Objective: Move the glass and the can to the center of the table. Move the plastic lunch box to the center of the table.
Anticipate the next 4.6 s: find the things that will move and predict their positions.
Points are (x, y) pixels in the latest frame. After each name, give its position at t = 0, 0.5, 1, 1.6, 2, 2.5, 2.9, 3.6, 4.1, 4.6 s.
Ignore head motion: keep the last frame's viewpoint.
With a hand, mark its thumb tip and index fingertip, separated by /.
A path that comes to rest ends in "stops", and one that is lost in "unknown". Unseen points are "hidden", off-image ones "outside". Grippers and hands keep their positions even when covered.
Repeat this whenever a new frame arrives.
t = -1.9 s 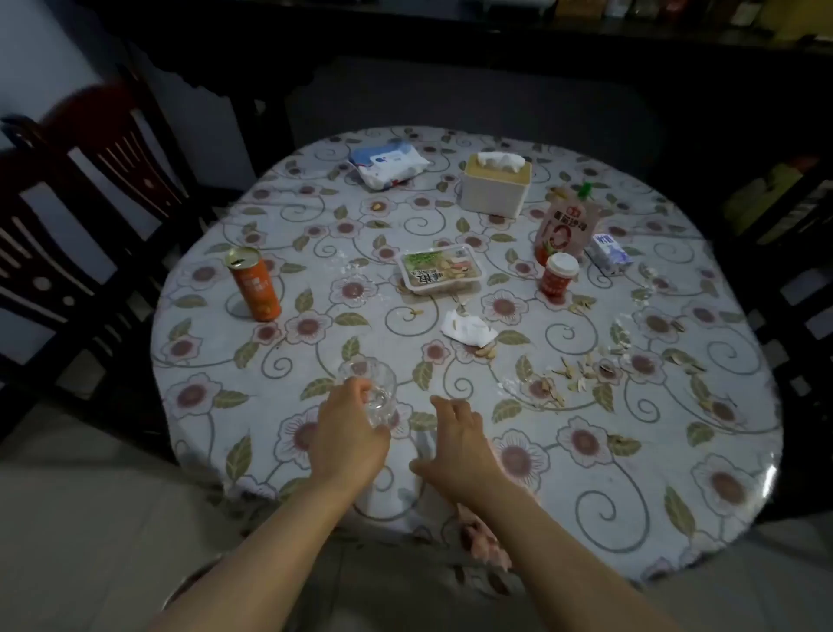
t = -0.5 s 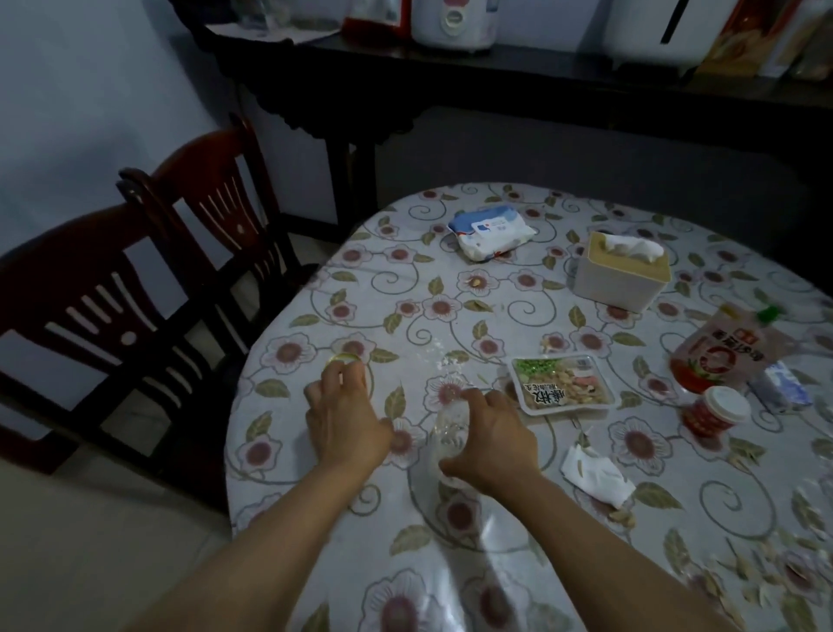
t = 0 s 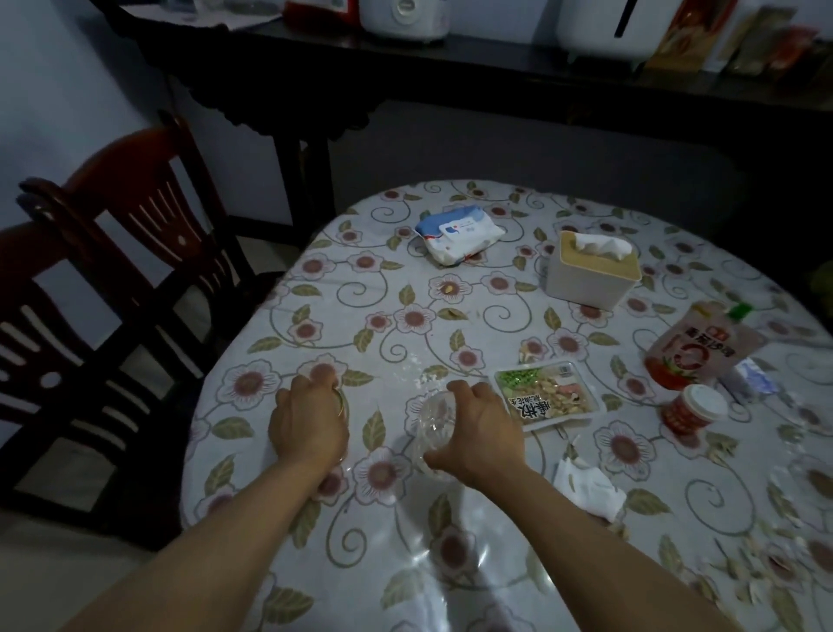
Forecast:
clear drinking glass: (437, 427) (496, 373) (573, 319) (582, 317) (587, 311) (594, 313) stops
orange drink can: (333, 401) (419, 369) (507, 315) (552, 288) (556, 282) (555, 289) stops
plastic lunch box with printed lid: (547, 395) (547, 395) (547, 395) (547, 395) (547, 395) (547, 395) (542, 394) (462, 393) (436, 395) (425, 377)
left hand: (332, 412)/(331, 372) (437, 353)/(425, 319) (537, 296)/(519, 267) (577, 281)/(564, 256) (578, 289)/(556, 243) (518, 332)/(529, 322) (491, 374)/(482, 356) (394, 388)/(390, 375) (378, 404)/(375, 393) (366, 395)/(358, 375)
right hand: (421, 453)/(450, 388) (489, 386)/(516, 331) (571, 324)/(601, 287) (586, 305)/(615, 280) (588, 307)/(624, 273) (606, 350)/(599, 332) (587, 385)/(589, 383) (511, 380)/(520, 377) (491, 379)/(497, 376) (458, 423)/(438, 390)

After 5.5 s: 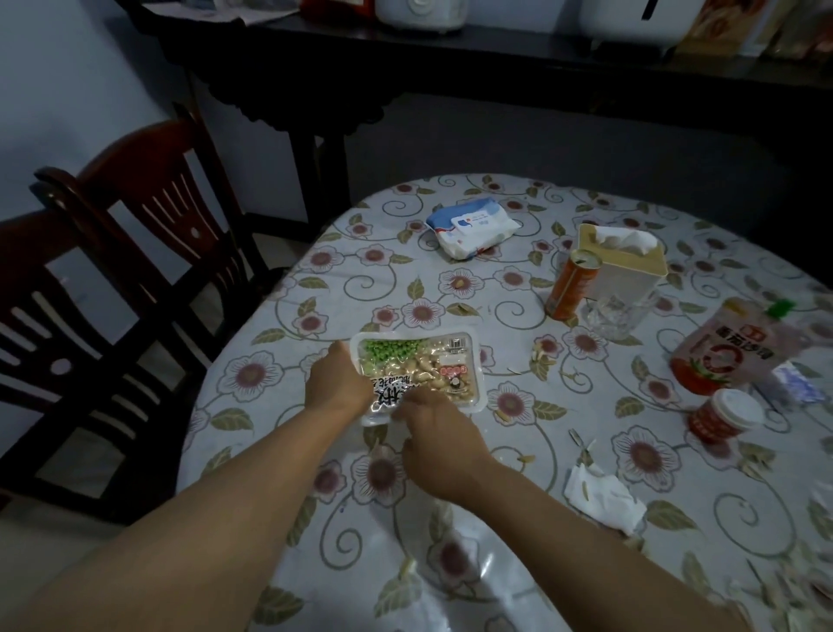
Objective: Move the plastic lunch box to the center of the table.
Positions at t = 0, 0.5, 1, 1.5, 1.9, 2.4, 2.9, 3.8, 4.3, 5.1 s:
plastic lunch box with printed lid: (416, 373) (472, 367) (574, 377) (512, 326) (486, 305) (487, 310) (475, 306) (581, 344) (588, 351) (588, 353)
left hand: (357, 378)/(351, 362) (409, 371)/(405, 355) (515, 370)/(518, 360) (469, 327)/(463, 322) (448, 312)/(443, 306) (446, 323)/(436, 315) (434, 325)/(425, 316) (529, 340)/(521, 335) (549, 351)/(538, 352) (592, 517)/(558, 469)
right hand: (409, 444)/(395, 406) (488, 396)/(484, 398) (641, 388)/(637, 392) (596, 366)/(582, 355) (545, 351)/(539, 344) (545, 391)/(564, 379) (510, 360)/(529, 337) (606, 385)/(608, 386) (641, 410)/(625, 396) (672, 566)/(669, 539)

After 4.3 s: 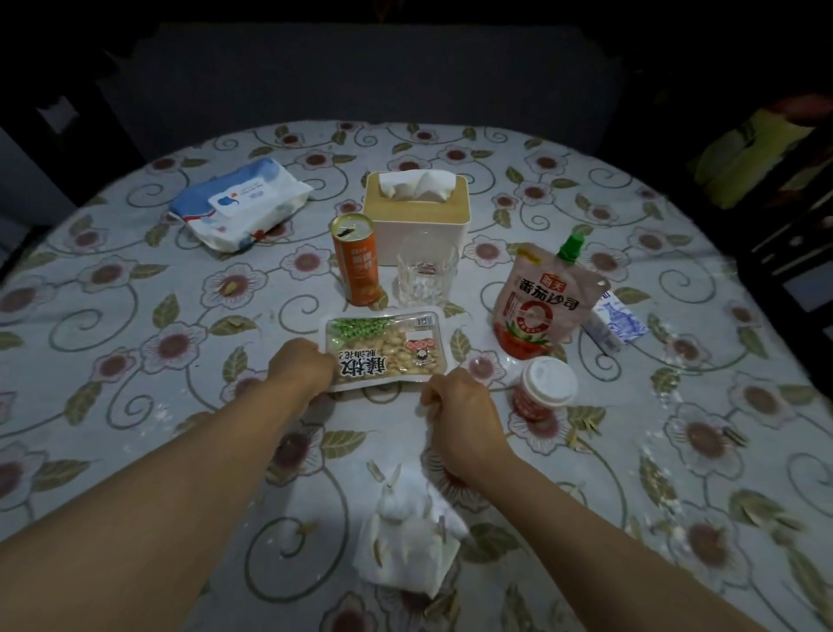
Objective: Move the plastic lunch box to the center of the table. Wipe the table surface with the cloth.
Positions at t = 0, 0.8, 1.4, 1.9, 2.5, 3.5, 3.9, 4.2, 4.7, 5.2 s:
pink striped cloth: hidden outside outside outside outside outside (814, 332) (715, 266) (647, 277) (647, 299)
small blue and white milk carton: (616, 319) (616, 319) (616, 319) (616, 319) (616, 319) (616, 319) (616, 319) (602, 298) (579, 297) (569, 251)
left hand: (334, 362)/(326, 363) (353, 627)/(322, 553) outside outside outside (793, 354)/(798, 349) (703, 326)/(653, 317) (643, 293)/(582, 292) (607, 294)/(559, 296) (587, 260)/(553, 231)
right hand: (444, 415)/(423, 402) outside/(457, 619) outside outside outside outside outside/(802, 296) (732, 248)/(704, 240) (666, 291)/(634, 270) (667, 313)/(635, 295)

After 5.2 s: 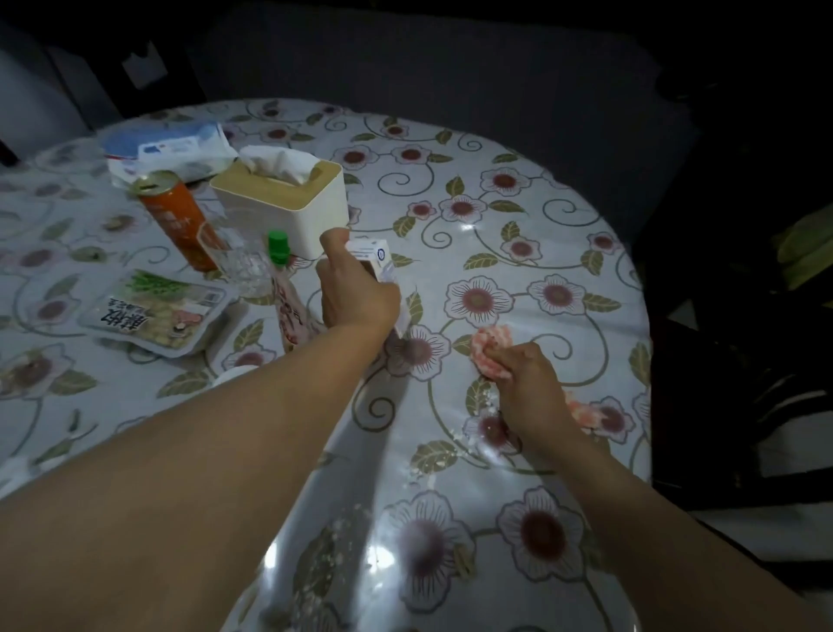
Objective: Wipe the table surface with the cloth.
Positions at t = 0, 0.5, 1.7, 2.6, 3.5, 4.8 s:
pink striped cloth: (497, 357) (495, 356) (493, 355) (371, 498) (428, 400) (551, 426)
small blue and white milk carton: (372, 265) (378, 275) (368, 293) stops
ketchup pouch with green cap: (290, 302) (290, 302) (290, 273) stops
left hand: (390, 280)/(349, 235) (397, 293)/(341, 227) (296, 245)/(263, 214) (369, 396)/(384, 370) (371, 378)/(389, 352) (415, 428)/(427, 400)
right hand: (513, 382)/(486, 347) (485, 382)/(490, 343) (498, 378)/(495, 342) (374, 495)/(352, 494) (448, 431)/(407, 393) (533, 453)/(535, 398)

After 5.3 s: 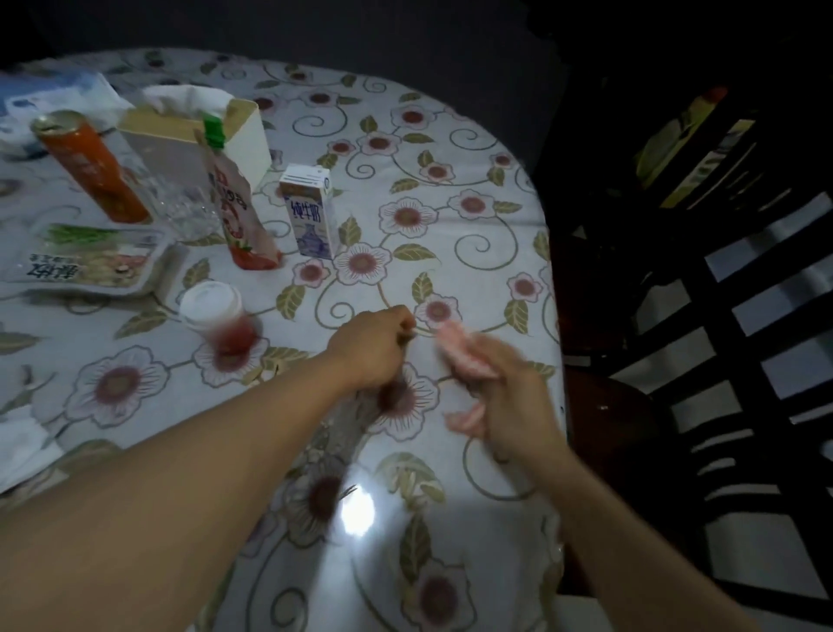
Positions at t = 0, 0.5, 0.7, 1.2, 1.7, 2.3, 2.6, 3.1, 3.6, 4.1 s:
pink striped cloth: (466, 362) (344, 483) (379, 416) (346, 337) (270, 417) (320, 305) (271, 360) (261, 373) (128, 443) (147, 340)
small red jar with white lid: (219, 318) (219, 318) (219, 318) (219, 318) (219, 318) (225, 308) (277, 262) (303, 276) stops
left hand: (387, 347)/(409, 325) (386, 368)/(407, 344) (333, 346)/(346, 319) (288, 359)/(305, 335) (277, 371)/(294, 325) (229, 322)/(218, 265) (283, 267)/(268, 212) (281, 293)/(278, 233) (134, 347)/(156, 315) (117, 350)/(140, 319)
right hand: (453, 402)/(448, 349) (332, 522)/(311, 480) (378, 452)/(366, 385) (370, 372)/(332, 327) (281, 412)/(240, 399) (337, 338)/(315, 299) (289, 381)/(255, 347) (278, 398)/(245, 362) (130, 433)/(125, 425) (135, 347)/(152, 354)

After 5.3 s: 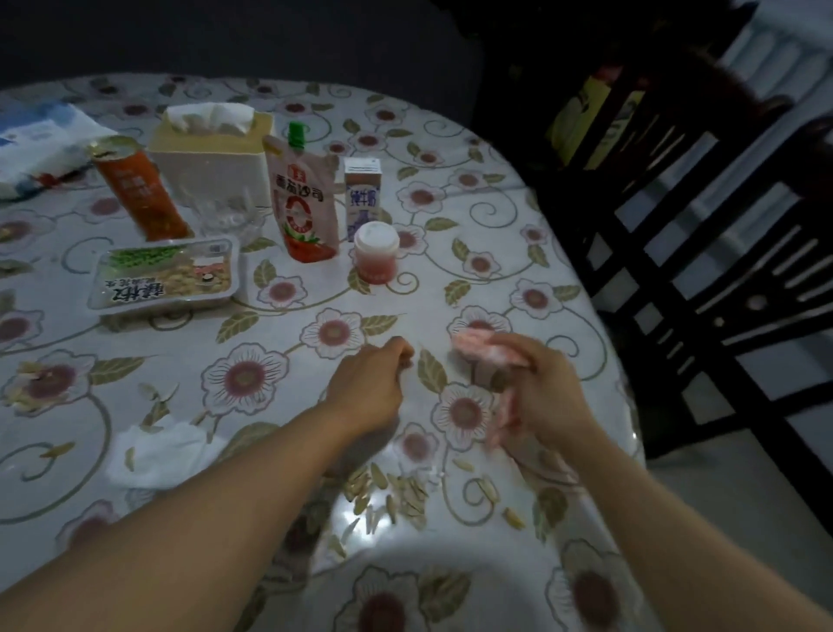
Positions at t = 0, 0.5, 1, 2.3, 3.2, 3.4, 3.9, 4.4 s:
pink striped cloth: (492, 358) (516, 397) (387, 517) (637, 517) (530, 582) (551, 542) (356, 629) outside
left hand: (395, 372)/(412, 352) (438, 390)/(468, 352) (444, 402)/(471, 371) (497, 491)/(527, 470) (394, 465)/(432, 443) (373, 482)/(413, 455) (335, 488)/(372, 458) (365, 546)/(409, 522)
right hand: (504, 365)/(487, 344) (533, 427)/(507, 374) (392, 521)/(382, 485) (657, 530)/(644, 484) (555, 571)/(539, 539) (557, 589)/(556, 504) (365, 620)/(358, 569) outside

